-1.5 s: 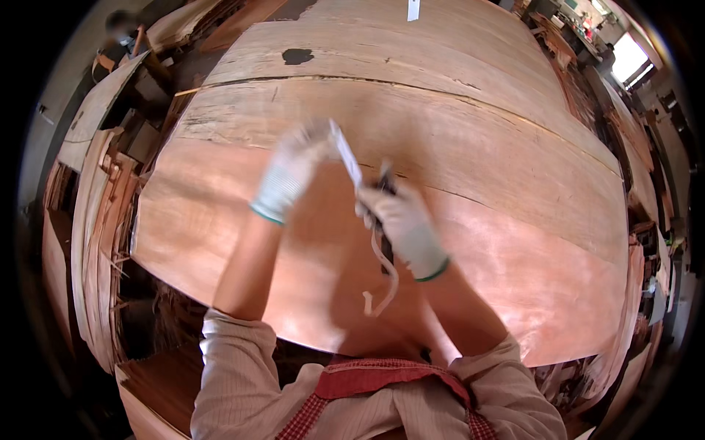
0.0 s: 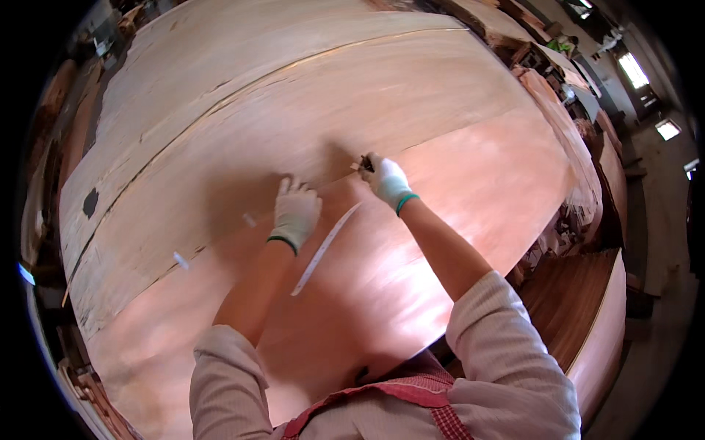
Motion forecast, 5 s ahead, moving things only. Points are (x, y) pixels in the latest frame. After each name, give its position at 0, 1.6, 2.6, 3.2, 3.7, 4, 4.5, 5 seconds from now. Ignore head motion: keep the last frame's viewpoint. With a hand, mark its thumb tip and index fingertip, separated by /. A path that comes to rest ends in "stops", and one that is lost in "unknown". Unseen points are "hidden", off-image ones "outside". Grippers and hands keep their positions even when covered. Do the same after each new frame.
black-handled knife: (367, 164) (508, 142) (522, 114) (547, 118) (554, 135) hidden hidden hidden
white tape strip: (327, 244) (492, 154) (521, 129) (542, 123) (546, 134) hidden hidden hidden
left hand: (324, 201)/(316, 184) (494, 124)/(491, 111) (518, 118)/(518, 107) (530, 111)/(531, 100) (531, 112)/(532, 109) (515, 153)/(512, 141) (504, 259)/(497, 249) outside
right hand: (357, 170)/(363, 171) (498, 127)/(495, 129) (520, 113)/(521, 118) (538, 105)/(537, 108) (554, 123)/(550, 122) (593, 140)/(590, 137) (575, 228)/(571, 231) (502, 305)/(493, 306)

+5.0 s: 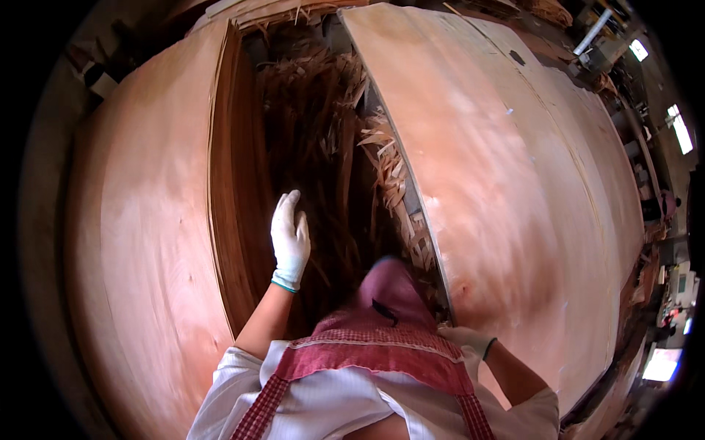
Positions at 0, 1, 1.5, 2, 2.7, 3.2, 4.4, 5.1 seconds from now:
black-handled knife: hidden (360, 61) (356, 10) outside outside outside outside outside
left hand: (300, 214)/(298, 194) (278, 45)/(278, 40) outside outside outside outside outside outside
right hand: (437, 345)/(431, 340) (353, 66)/(359, 69) (350, 10)/(354, 14) outside outside outside outside outside

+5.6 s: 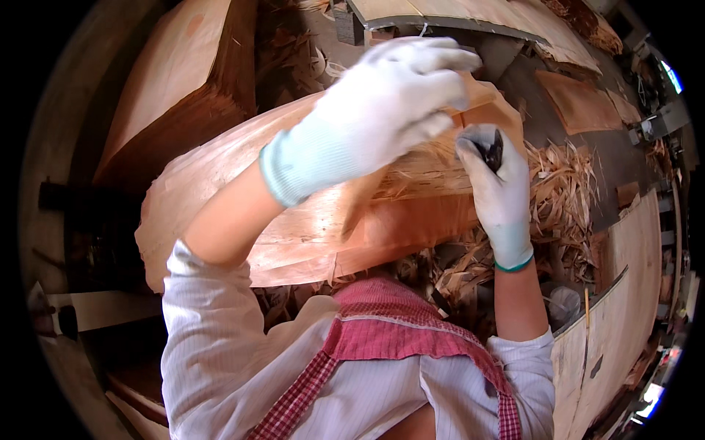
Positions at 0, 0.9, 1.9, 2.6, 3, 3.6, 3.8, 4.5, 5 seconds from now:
black-handled knife: (493, 151) (506, 195) hidden hidden hidden hidden hidden outside hidden
long veneer sheet with a knot: (369, 192) (393, 199) (372, 242) (451, 287) (534, 341) (593, 411) (616, 399) (627, 398) outside
wide pale veneer sheet: (253, 154) (323, 132) (268, 140) (304, 134) (426, 119) (655, 358) stops
left hand: (450, 124)/(452, 106) (292, 198)/(285, 173) (284, 164)/(284, 166) (302, 209)/(310, 174) (286, 207)/(293, 177) (486, 303)/(483, 299) (592, 278)/(590, 274) (661, 306)/(664, 304) (629, 390)/(630, 389)
right hand: (455, 147)/(461, 142) (494, 190)/(502, 192) (516, 287)/(521, 282) (672, 321)/(677, 317) unknown

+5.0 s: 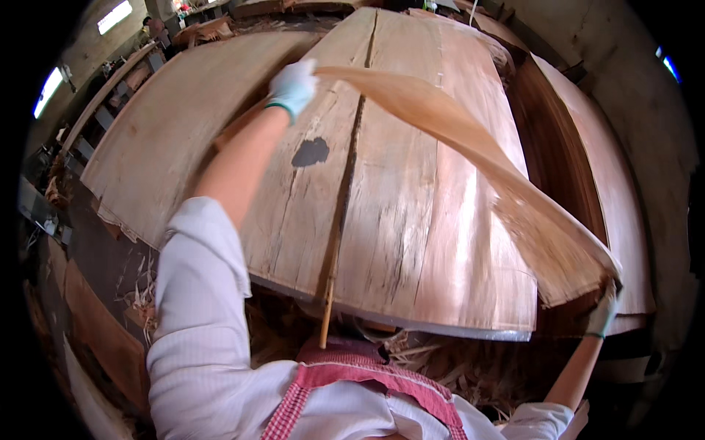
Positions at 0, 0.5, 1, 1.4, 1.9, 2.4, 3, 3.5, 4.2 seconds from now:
black-handled knife: hidden hidden hidden (423, 349) (399, 358) (509, 232) (443, 365) (433, 318) (426, 329)
long veneer sheet with a knot: (468, 137) (494, 168) (425, 222) (410, 214) (395, 234) (411, 179) (409, 232) (411, 227) (405, 236)
left hand: (314, 75)/(311, 71) (385, 66)/(393, 56) (330, 218)/(333, 194) (359, 245)/(361, 253) (369, 255)/(368, 253) (403, 155)/(407, 158) (389, 272)/(386, 272) (382, 215)/(379, 213) (369, 230)/(365, 221)
right hand: (612, 279)/(611, 276) (581, 391)/(586, 384) (431, 359)/(435, 354) (413, 337)/(415, 333) (423, 340)/(414, 339) (508, 199)/(506, 195) (441, 355)/(441, 357) (427, 307)/(425, 314) (419, 319)/(418, 327)

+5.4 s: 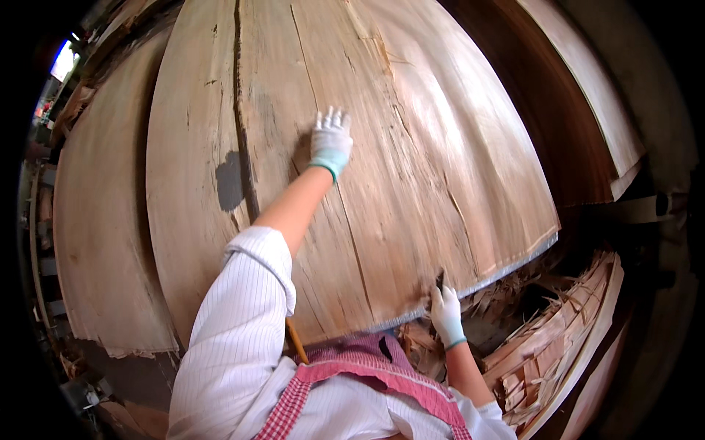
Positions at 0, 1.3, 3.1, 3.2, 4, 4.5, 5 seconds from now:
black-handled knife: (439, 283) (424, 365) (477, 224) (485, 188) hidden hidden hidden
long veneer sheet with a knot: (369, 176) (417, 244) stops
ragged narrow veneer strip: hidden hidden (430, 170) (419, 159) hidden hidden (500, 109)
left hand: (348, 136)/(345, 113) (376, 148)/(379, 131) (393, 156)/(393, 150) (396, 162)/(396, 152) (352, 152)/(349, 136) (108, 230)/(134, 192) (277, 181)/(315, 179)
right hand: (435, 290)/(435, 289) (419, 371)/(425, 372) (471, 237)/(477, 231) (473, 205)/(474, 204) unknown

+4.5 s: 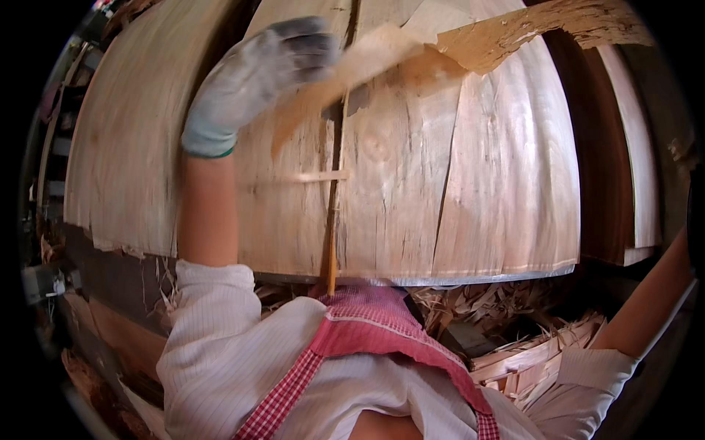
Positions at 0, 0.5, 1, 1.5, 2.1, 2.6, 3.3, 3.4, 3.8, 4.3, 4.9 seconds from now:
black-handled knife: hidden hidden hidden outside outside (497, 341) (498, 340) (497, 342) (511, 334) (464, 284) (437, 310)
ragged narrow veneer strip: hidden (590, 140) (581, 414) (508, 430) hidden hidden hidden hidden hidden hidden hidden
white tape strip: hidden hidden hidden hidden hidden (438, 301) (440, 323) (445, 321) (477, 310) (442, 278) (479, 301)
left hand: (275, 38)/(324, 29) (459, 100)/(462, 119) (603, 354)/(601, 356) (498, 423)/(491, 422) (424, 315)/(422, 310) (447, 321)/(445, 318) (480, 340)/(480, 333) (486, 342)/(488, 333) (446, 289)/(445, 292) (433, 267)/(425, 268) (422, 311)/(419, 310)

